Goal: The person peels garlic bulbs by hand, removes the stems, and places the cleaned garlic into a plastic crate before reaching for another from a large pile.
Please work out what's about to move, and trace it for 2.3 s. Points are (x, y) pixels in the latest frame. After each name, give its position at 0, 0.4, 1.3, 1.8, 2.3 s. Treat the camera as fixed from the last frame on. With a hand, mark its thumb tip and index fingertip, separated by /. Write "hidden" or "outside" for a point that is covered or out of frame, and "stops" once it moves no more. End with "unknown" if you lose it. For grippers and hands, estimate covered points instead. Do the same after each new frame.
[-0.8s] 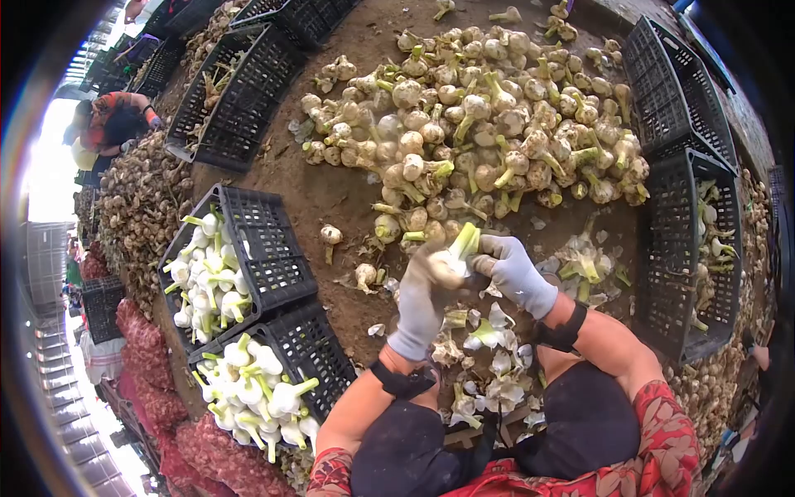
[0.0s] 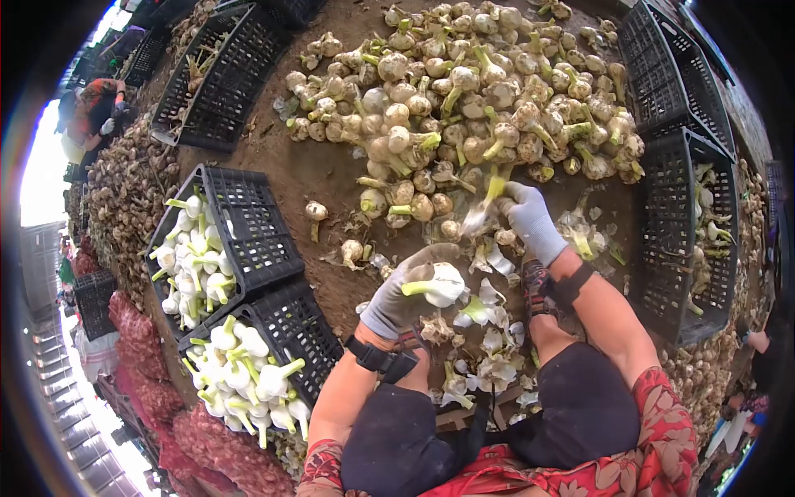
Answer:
white garlic bulb with green stem: (441, 285) (430, 271) (429, 268) (434, 264) (423, 240)
left hand: (425, 264)/(454, 252) (411, 241)/(433, 248) (410, 239)/(423, 240) (414, 238)/(420, 236) (401, 242)/(422, 231)
right hand: (496, 203)/(489, 194) (439, 278)/(431, 240) (448, 251)/(445, 242) (450, 250)/(451, 242) (447, 276)/(437, 263)

